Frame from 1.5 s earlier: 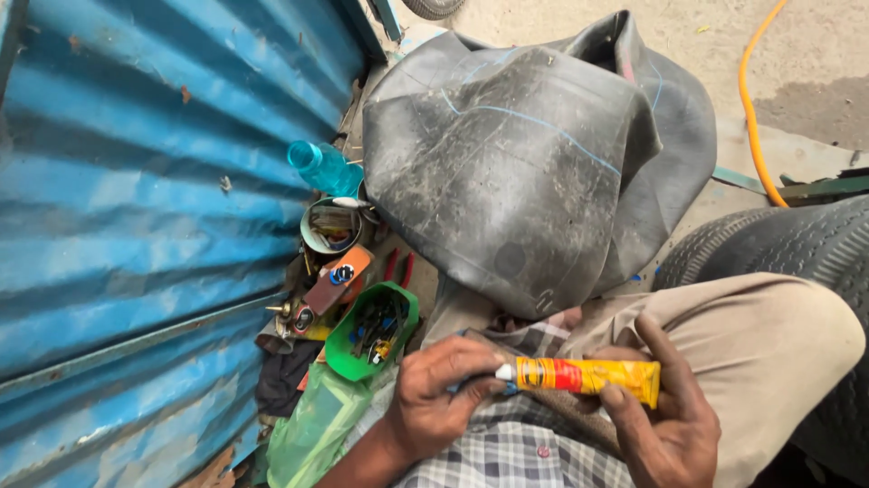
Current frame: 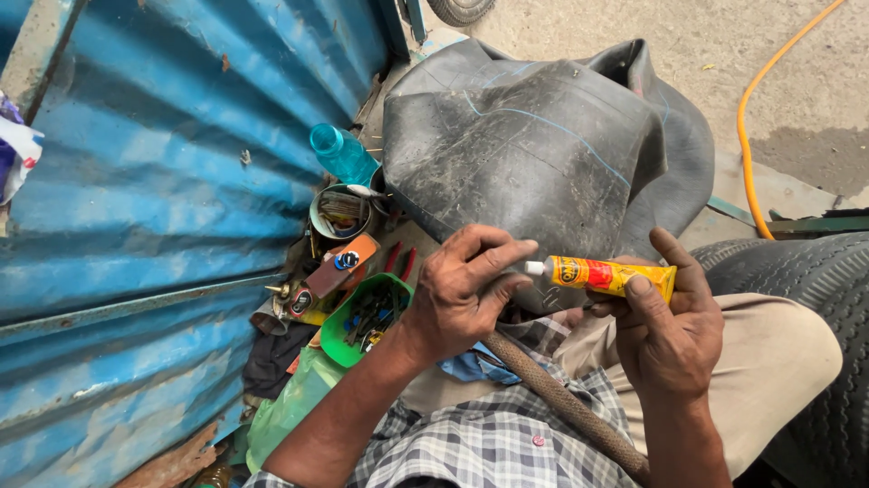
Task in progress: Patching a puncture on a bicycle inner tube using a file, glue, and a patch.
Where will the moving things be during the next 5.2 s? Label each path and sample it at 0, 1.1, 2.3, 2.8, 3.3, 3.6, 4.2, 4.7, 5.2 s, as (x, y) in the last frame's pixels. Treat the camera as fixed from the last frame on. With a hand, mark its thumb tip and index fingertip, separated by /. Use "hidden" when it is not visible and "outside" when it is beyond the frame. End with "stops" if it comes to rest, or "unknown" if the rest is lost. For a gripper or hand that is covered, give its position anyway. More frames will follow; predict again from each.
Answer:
yellow glue tube: (607, 277) (608, 264) (594, 259) (596, 254) (606, 243) (615, 269) (590, 279) (589, 272) (556, 251)
small white glue cap: (534, 268) (500, 253) (480, 258) (481, 261) (482, 259) (487, 264) (496, 287) (498, 277) (463, 266)
left hand: (526, 281)/(530, 245) (503, 263)/(498, 244) (480, 266)/(475, 252) (480, 267)/(474, 255) (480, 269)/(474, 256) (479, 277)/(486, 264) (491, 300)/(492, 286) (476, 296)/(463, 260) (451, 283)/(445, 268)
right hand: (645, 281)/(653, 235) (633, 268)/(669, 221) (611, 261)/(650, 212) (608, 253)/(645, 197) (606, 258)/(654, 203) (652, 276)/(685, 219) (616, 283)/(635, 223) (620, 279)/(629, 227) (576, 259)/(586, 211)

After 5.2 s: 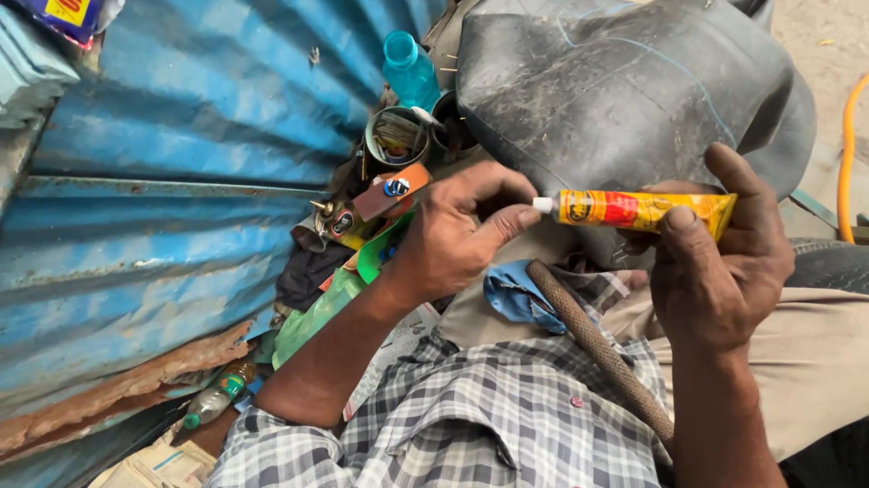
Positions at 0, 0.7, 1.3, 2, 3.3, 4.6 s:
yellow glue tube: (641, 210) (577, 205) (405, 238) stops
small white glue cap: (542, 205) (485, 220) (431, 236) (377, 251) stops
left hand: (537, 215)/(531, 200) (524, 255)/(525, 176) (393, 247)/(372, 232) (521, 200)/(531, 218) (520, 208)/(528, 224) (515, 211)/(522, 222)
right hand: (686, 214)/(709, 163) (617, 203)/(642, 135) (702, 242)/(702, 229) (603, 232)/(620, 191) (589, 234)/(611, 192) (583, 243)/(601, 201)

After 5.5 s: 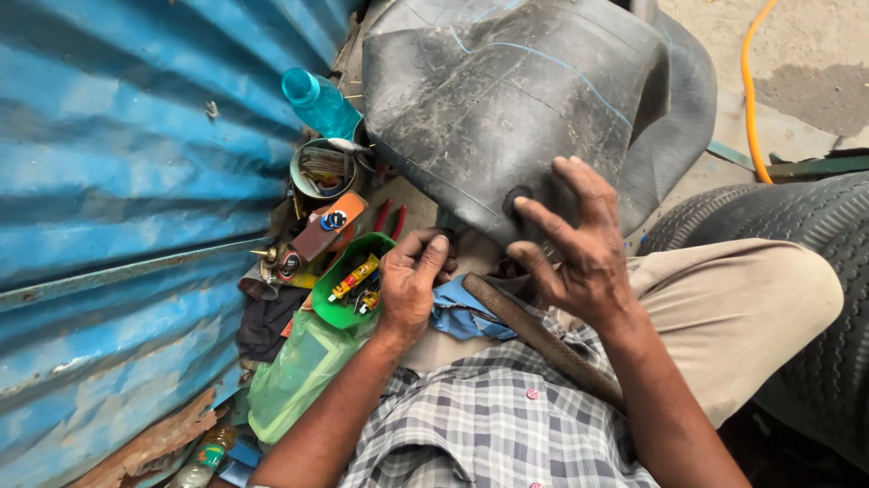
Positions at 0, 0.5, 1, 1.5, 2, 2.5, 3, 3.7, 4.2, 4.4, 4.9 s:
small round rubber patch: (333, 220) (333, 220) (339, 221) (340, 219) (362, 242) (389, 271) (391, 267) (392, 267) (399, 260) (403, 256) (525, 286)
left hand: (442, 241)/(451, 241) (325, 248)/(315, 235) (349, 226)/(340, 210) (348, 224)/(342, 208) (309, 222)/(306, 220) (392, 278)/(388, 265) (397, 274)/(395, 262) (397, 274)/(396, 262) (398, 272)/(397, 260) (398, 259)/(398, 242) (506, 281)/(516, 264)
right hand: (509, 250)/(521, 203) (511, 245)/(520, 202) (522, 248)/(532, 205) (533, 252)/(553, 207) (543, 249)/(559, 205) (514, 254)/(527, 203) (520, 252)/(534, 206) (522, 239)/(537, 192) (516, 257)/(531, 213) (522, 254)/(538, 210) (541, 286)/(565, 246)

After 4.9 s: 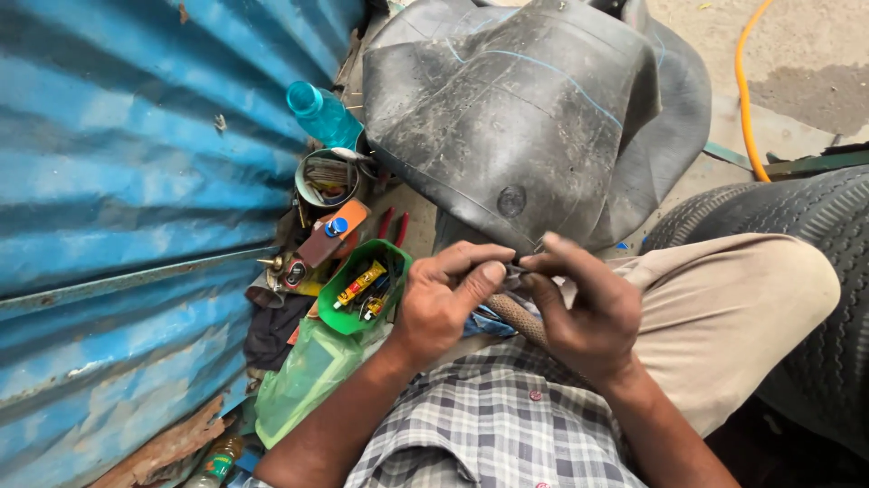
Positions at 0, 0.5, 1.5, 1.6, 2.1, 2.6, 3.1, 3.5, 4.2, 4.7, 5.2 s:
small round rubber patch: (511, 274) (513, 289) (507, 290) (509, 292) (514, 288) (544, 263) (548, 188) (551, 220) (532, 249) (531, 245) (502, 247)
blue patch backing film: hidden (513, 289) (507, 290) (509, 292) (514, 288) (544, 263) (548, 190) (550, 221) (535, 250) (535, 243) (789, 39)
left hand: (496, 273)/(506, 257) (499, 277)/(507, 265) (503, 295)/(512, 270) (504, 296)/(514, 278) (508, 291)/(515, 281) (534, 264)/(540, 259) (543, 190)/(547, 185) (543, 235)/(544, 231) (520, 239)/(518, 220) (525, 242)/(521, 223) (486, 242)/(480, 225)
right hand: (531, 278)/(551, 237) (538, 286)/(536, 248) (528, 294)/(550, 240) (531, 291)/(550, 233) (534, 283)/(555, 241) (559, 257)/(594, 208) (738, 140)/(811, 72) (575, 217)/(590, 170) (549, 238)/(556, 190) (548, 252)/(560, 211) (737, 170)/(810, 118)

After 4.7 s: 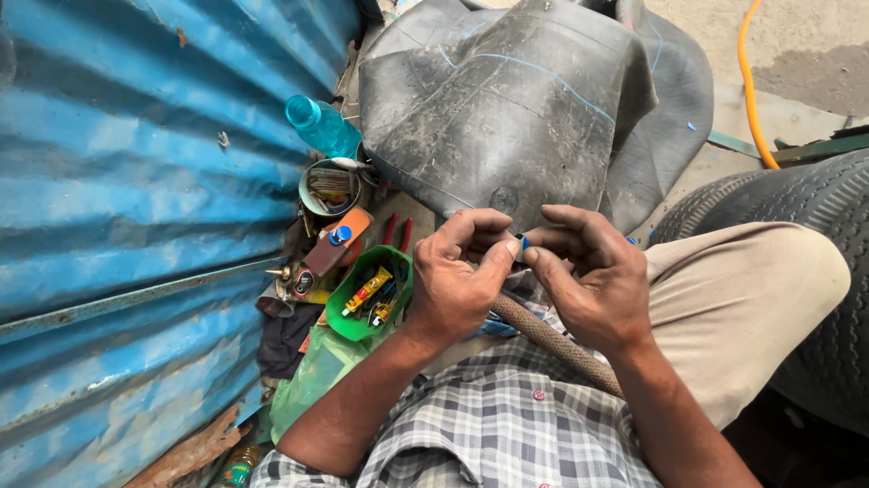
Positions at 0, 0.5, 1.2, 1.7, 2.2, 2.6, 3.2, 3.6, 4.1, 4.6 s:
small round rubber patch: (520, 247) (492, 250) (498, 267) (515, 198) (508, 196) (503, 195) (489, 202) hidden hidden hidden
blue patch backing film: (524, 244) (770, 28) hidden hidden hidden hidden hidden hidden hidden hidden
left hand: (513, 244)/(508, 226) (475, 245)/(469, 229) (482, 260)/(481, 249) (452, 208)/(460, 213) (455, 205)/(462, 208) (454, 206)/(463, 209) (454, 199)/(442, 189) (457, 201)/(443, 191) (451, 200)/(437, 194) (448, 202)/(435, 189)
right hand: (537, 253)/(547, 212) (725, 163)/(794, 108) (517, 273)/(502, 264) (536, 193)/(548, 142) (525, 188)/(532, 141) (519, 186)/(526, 139) (488, 195)/(537, 93) (484, 188)/(548, 91) (473, 199)/(544, 98) (467, 197)/(538, 98)

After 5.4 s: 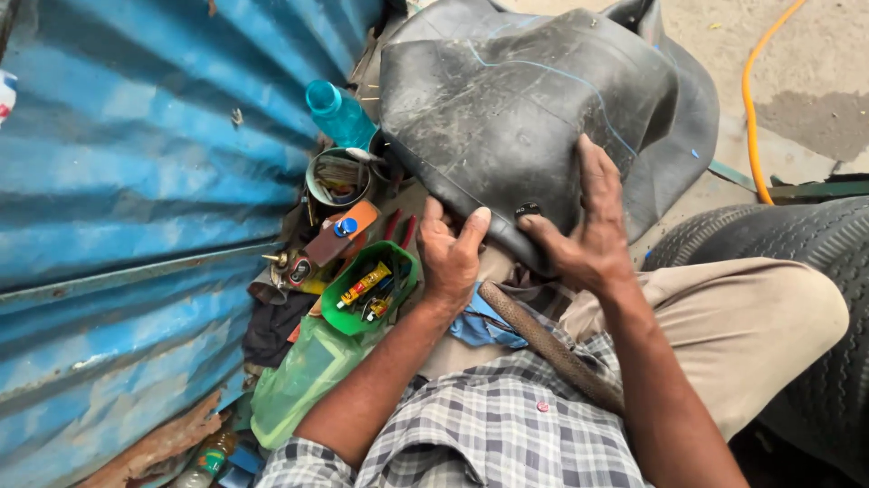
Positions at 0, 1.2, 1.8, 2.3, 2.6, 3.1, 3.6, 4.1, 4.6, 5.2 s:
large black rubber inner tube: (545, 130) (539, 132) (630, 59) (626, 60) (645, 48) (643, 26) (632, 67) (626, 105) (615, 93) (630, 134)
left hand: (482, 213)/(467, 190) (384, 161)/(422, 143) (535, 27)/(552, 44) (603, 39)/(584, 48) outside/(564, 5) (523, 130)/(516, 124) (578, 70)/(574, 77) (572, 74)/(563, 88) (582, 47)/(577, 56) (572, 152)/(565, 143)
right hand: (522, 216)/(587, 132) (476, 223)/(458, 169) (743, 146)/(743, 105) (691, 192)/(708, 126) (689, 147)/(721, 88) (716, 149)/(733, 94) (638, 171)/(661, 124) (672, 88)/(683, 88) (676, 78)/(680, 87) (834, 18)/(828, 11)

